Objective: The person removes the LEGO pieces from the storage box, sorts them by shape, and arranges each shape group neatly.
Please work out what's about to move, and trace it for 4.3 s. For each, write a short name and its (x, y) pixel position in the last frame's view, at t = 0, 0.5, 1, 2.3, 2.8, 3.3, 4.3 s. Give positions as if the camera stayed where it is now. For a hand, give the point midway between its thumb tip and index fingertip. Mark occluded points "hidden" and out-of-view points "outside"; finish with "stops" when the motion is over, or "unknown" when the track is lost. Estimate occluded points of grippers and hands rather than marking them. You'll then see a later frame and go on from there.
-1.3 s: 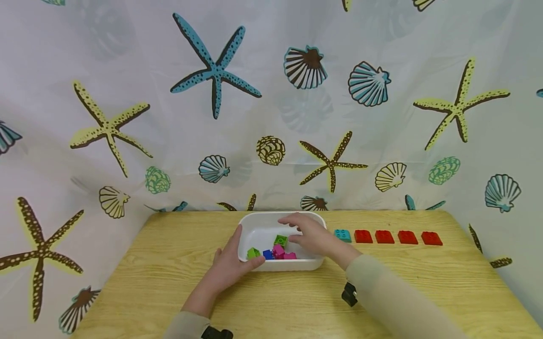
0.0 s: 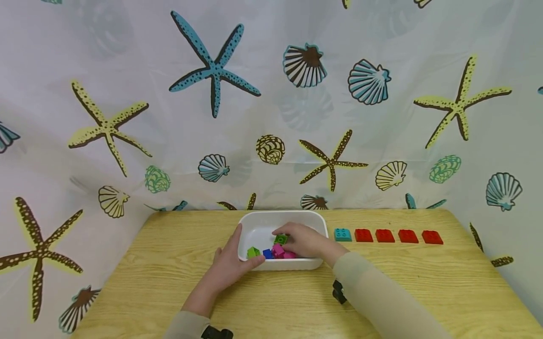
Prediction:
lime green square LEGO brick: (282, 239) (282, 239) (284, 238) (286, 225) (284, 222) (301, 218) (348, 236)
right hand: (263, 233) (264, 233) (265, 233) (268, 219) (268, 217) (282, 214) (325, 229)

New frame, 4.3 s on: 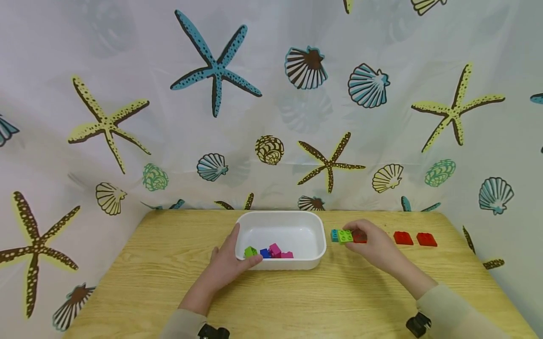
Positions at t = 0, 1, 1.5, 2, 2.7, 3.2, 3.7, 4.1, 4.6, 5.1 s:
lime green square LEGO brick: (345, 236) (340, 253) stops
right hand: (323, 230) (319, 245) (318, 247) (318, 247) (319, 246) (316, 228) (288, 223) (273, 226) (260, 232) (255, 238)

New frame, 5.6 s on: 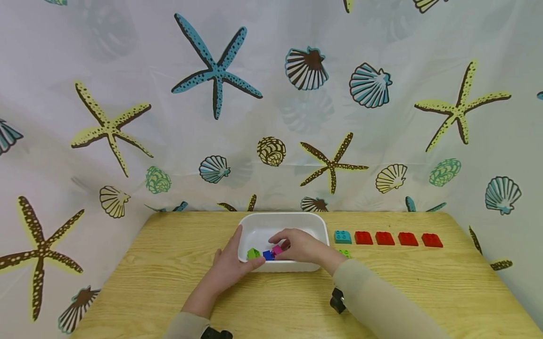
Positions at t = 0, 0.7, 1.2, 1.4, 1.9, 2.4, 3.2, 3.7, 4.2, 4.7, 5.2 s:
pink square LEGO brick: (277, 250) (277, 249) (279, 241) (279, 240) (279, 234) (286, 224) (332, 223) (357, 234) (369, 248) (368, 255) (366, 257)
right hand: (258, 243) (259, 243) (261, 235) (262, 233) (263, 227) (271, 218) (313, 216) (336, 227) (346, 238) (345, 244) (343, 247)

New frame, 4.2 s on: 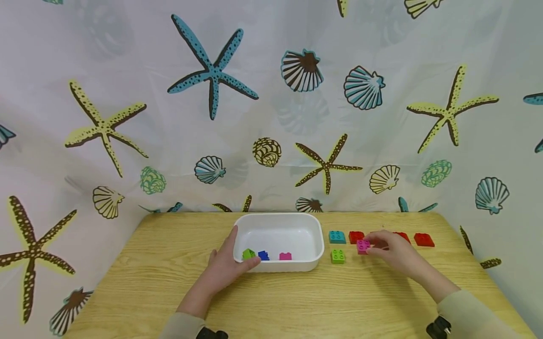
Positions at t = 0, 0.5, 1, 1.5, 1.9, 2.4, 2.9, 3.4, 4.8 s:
pink square LEGO brick: (363, 247) (362, 254) stops
right hand: (341, 238) (339, 244) (338, 247) (337, 243) (320, 228) (287, 227) (270, 235) (265, 240) (266, 244)

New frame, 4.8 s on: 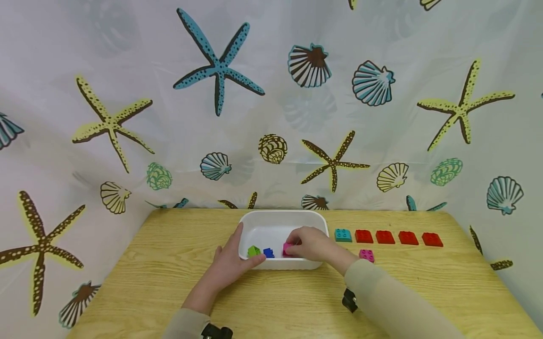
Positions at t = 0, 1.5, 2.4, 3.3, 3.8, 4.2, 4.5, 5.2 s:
pink square LEGO brick: (289, 250) (298, 232) (359, 230) (391, 250) (390, 256) stops
right hand: (271, 241) (278, 226) (333, 223) (361, 244) (362, 248) (361, 250) (360, 249) (345, 231)

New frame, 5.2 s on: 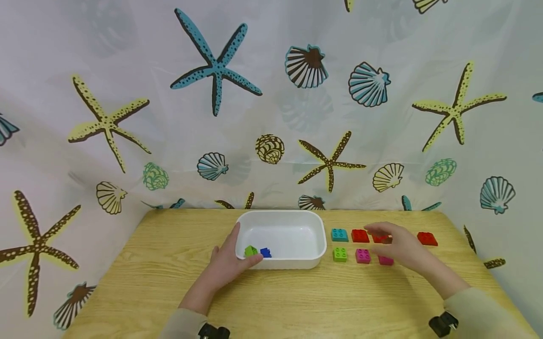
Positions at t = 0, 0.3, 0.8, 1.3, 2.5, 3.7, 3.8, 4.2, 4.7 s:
dark blue LEGO brick: (266, 252) (266, 252) (266, 252) (266, 252) (265, 253) (272, 237) (273, 235) (275, 228) (285, 221)
right hand: (342, 231) (315, 226) (281, 225) (260, 234) (254, 245) (257, 228) (258, 227) (259, 221) (266, 213)

